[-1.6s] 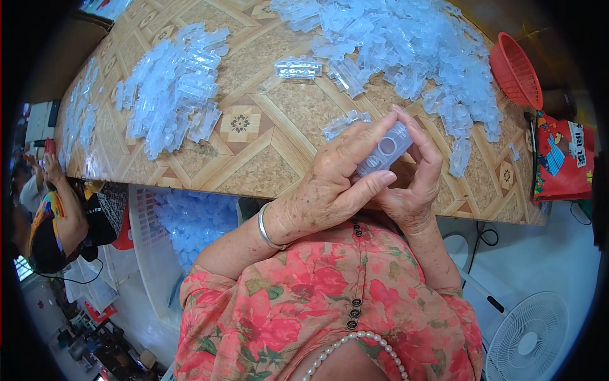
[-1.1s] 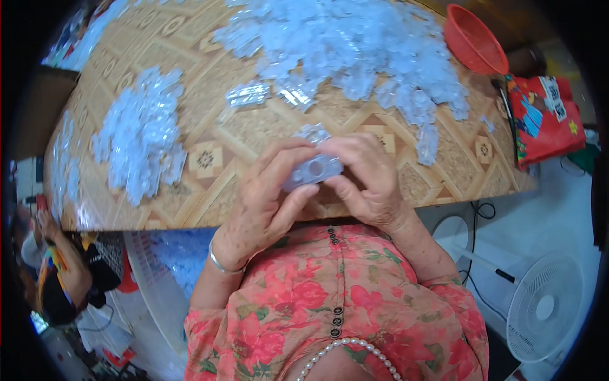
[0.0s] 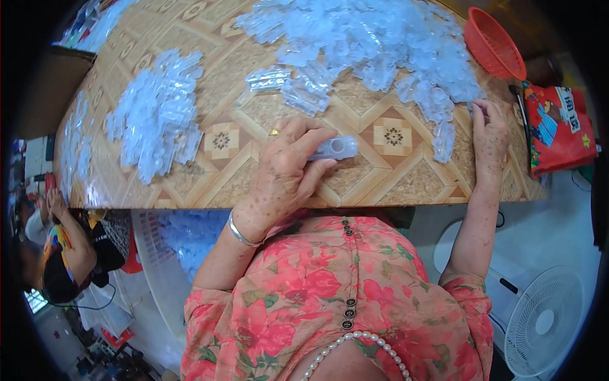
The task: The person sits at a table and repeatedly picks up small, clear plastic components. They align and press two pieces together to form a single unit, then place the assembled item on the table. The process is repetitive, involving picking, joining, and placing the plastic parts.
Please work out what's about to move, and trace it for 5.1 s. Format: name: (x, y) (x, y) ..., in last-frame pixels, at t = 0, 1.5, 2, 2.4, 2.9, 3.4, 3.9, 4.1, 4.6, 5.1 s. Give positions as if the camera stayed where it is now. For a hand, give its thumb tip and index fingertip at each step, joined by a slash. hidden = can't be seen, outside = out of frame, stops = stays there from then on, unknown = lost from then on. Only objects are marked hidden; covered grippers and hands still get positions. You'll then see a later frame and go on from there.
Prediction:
clear plastic shell half: (304, 97) (304, 97) (304, 97) (304, 97) (304, 97) (304, 97) (304, 97) (304, 97) (323, 132) (331, 132)
small clear plastic cap: (473, 105) (341, 146) (342, 144) hidden hidden hidden hidden hidden hidden hidden
left hand: (327, 161)/(334, 133) (336, 163)/(333, 135) (327, 160)/(315, 120) (344, 153)/(346, 129) (342, 148)/(352, 132) (342, 143)/(345, 119) (194, 227)/(187, 204) (186, 236)/(171, 209) (268, 134)/(255, 94) (266, 93)/(260, 75)
right hand: (477, 105)/(478, 101) (345, 155)/(347, 135) (354, 145)/(358, 113) (350, 144)/(345, 136) (341, 140)/(343, 144) (337, 141)/(342, 145) (353, 155)/(349, 136) (345, 138)/(340, 113) (337, 168)/(333, 138) (333, 155)/(342, 101)

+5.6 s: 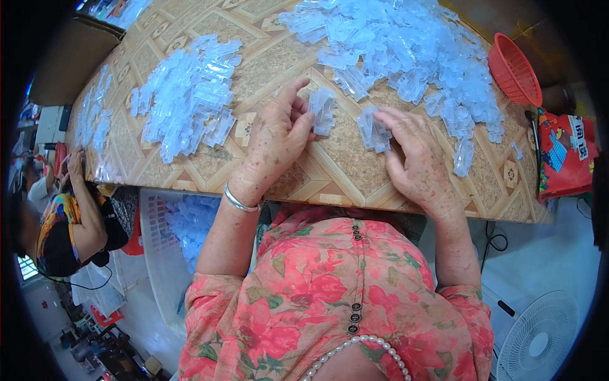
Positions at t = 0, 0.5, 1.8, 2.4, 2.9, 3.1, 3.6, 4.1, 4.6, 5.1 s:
clear plastic shell half: (375, 129) (376, 133) (372, 125) (395, 117) (383, 141) (378, 139) stops
clear plastic shell half: (322, 111) (326, 121) (368, 152) (370, 144) (341, 148) stops
left hand: (309, 115)/(309, 87) (318, 134)/(320, 94) (357, 168)/(351, 136) (374, 151)/(363, 105) (374, 143)/(378, 106) (373, 149)/(363, 95) (226, 105)/(222, 73) (211, 99)/(213, 73) (213, 110)/(203, 89) (187, 89)/(187, 67)
right hand: (388, 150)/(384, 110) (391, 151)/(382, 114) (389, 140)/(394, 114) (401, 136)/(415, 117) (401, 161)/(408, 138) (395, 165)/(394, 133) (384, 177)/(389, 128) (378, 170)/(380, 109) (372, 172)/(376, 110) (370, 171)/(375, 111)

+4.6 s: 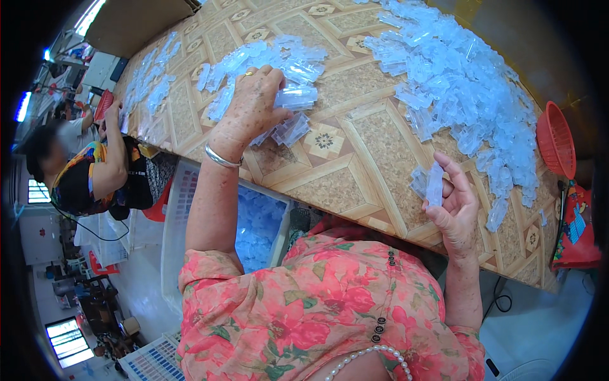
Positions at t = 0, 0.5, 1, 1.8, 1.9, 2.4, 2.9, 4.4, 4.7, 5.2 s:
clear plastic shell half: (435, 186) (433, 185) (432, 188) (443, 189) (447, 188) (443, 178) (441, 181) (431, 181) stops
clear plastic shell half with hole: hidden hidden hidden (305, 67) (306, 61) (423, 165) (435, 177) (429, 179) stops
left hand: (285, 110)/(282, 87) (266, 81)/(273, 61) (250, 62)/(266, 43) (306, 73)/(300, 53) (315, 74)/(302, 58) (411, 139)/(430, 142) (429, 175)/(442, 149) (423, 180)/(435, 147) (424, 184)/(434, 147) (426, 202)/(439, 150)
right hand: (423, 210)/(436, 154) (422, 208)/(435, 154) (420, 214)/(430, 160) (439, 219)/(443, 154) (441, 216)/(446, 153) (412, 202)/(457, 148) (414, 201)/(456, 152) (410, 201)/(446, 154) stops

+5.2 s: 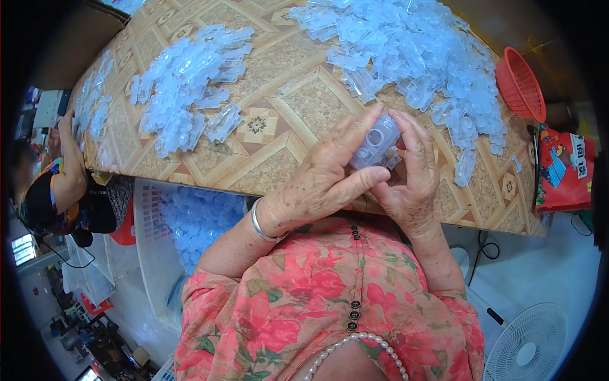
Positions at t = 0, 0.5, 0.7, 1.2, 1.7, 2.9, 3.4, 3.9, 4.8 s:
clear plastic shell half: (377, 143) (345, 130) (352, 143) (353, 148) (350, 147) (354, 147) (355, 147) (360, 148) (370, 145)
clear plastic shell half: (390, 158) (377, 145) (396, 135) (398, 129) stops
clear plastic shell half with hole: (375, 141) (345, 128) (352, 142) (353, 147) (350, 147) (354, 146) (355, 146) (360, 147) (370, 145)
small clear plastic cap: hidden hidden hidden hidden hidden (478, 159) (486, 153) (367, 145) hidden
left hand: (379, 169)/(383, 108) (344, 148)/(342, 117) (347, 155)/(353, 129) (342, 156)/(353, 135) (343, 161)/(349, 128) (346, 159)/(352, 126) (346, 159)/(353, 128) (353, 161)/(357, 133) (365, 156)/(368, 127)
right hand: (361, 166)/(394, 114) (377, 158)/(382, 121) (384, 152)/(390, 118) (358, 159)/(364, 134) (498, 154)/(501, 145) (478, 170)/(484, 154) (477, 159)/(481, 149) (371, 158)/(375, 138) (379, 147)/(375, 139)

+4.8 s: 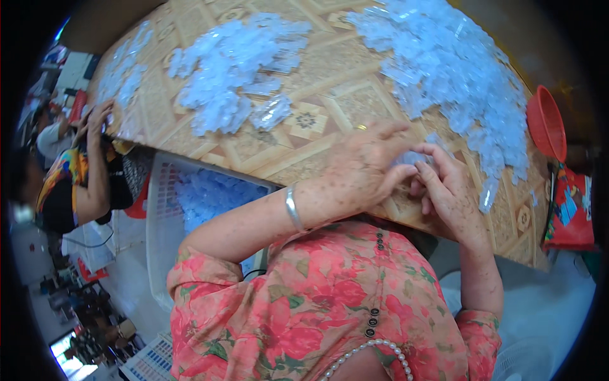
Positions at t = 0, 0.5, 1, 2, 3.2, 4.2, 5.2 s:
clear plastic shell half: (410, 159) (404, 170) (403, 171) (384, 162) hidden hidden hidden
clear plastic shell half: (435, 142) (435, 142) (435, 142) (435, 142) (438, 152) (448, 156) (449, 167)
clear plastic shell half with hole: (410, 159) (404, 170) (403, 171) (384, 162) hidden hidden hidden
clear plastic shell half with hole: (270, 112) (270, 112) (270, 112) (270, 112) (298, 117) (369, 128) (397, 153)
left hand: (405, 169)/(411, 143) (398, 162)/(408, 145) (405, 169)/(414, 154) (378, 172)/(394, 147) (299, 143)/(297, 113) (374, 129)/(369, 114) (399, 158)/(401, 145)
right hand: (418, 163)/(413, 154) (406, 158)/(403, 165) (402, 161)/(406, 164) (403, 160)/(397, 155) (435, 171)/(454, 146) (433, 176)/(456, 155) (428, 185)/(461, 159)

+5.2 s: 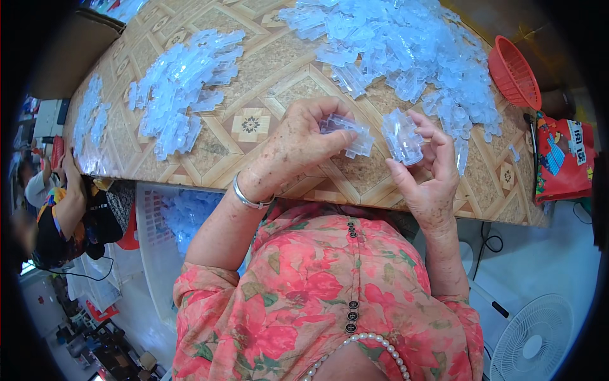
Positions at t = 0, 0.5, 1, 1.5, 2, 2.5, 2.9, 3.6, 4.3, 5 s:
clear plastic shell half: (402, 137) (393, 133) (388, 138) (383, 143) (381, 144) (385, 141) (382, 143) (381, 142) (361, 143) (363, 143)
clear plastic shell half with hole: (346, 135) (367, 134) (382, 131) (378, 141) (378, 142) (382, 139) (379, 142) (379, 141) (368, 140) (364, 142)
left hand: (350, 140)/(350, 127) (379, 144)/(383, 113) (378, 137)/(391, 114) (362, 133)/(380, 113) (368, 137)/(384, 115) (374, 136)/(388, 110) (375, 141)/(387, 112) (376, 163)/(384, 115) (352, 152)/(363, 129) (360, 157)/(364, 129)
right hand: (387, 161)/(416, 127) (378, 163)/(400, 130) (371, 171)/(400, 116) (371, 173)/(396, 113) (368, 172)/(393, 113) (368, 167)/(398, 113) (368, 167)/(395, 115) (367, 167)/(395, 118) (368, 159)/(378, 136) (482, 145)/(483, 138)

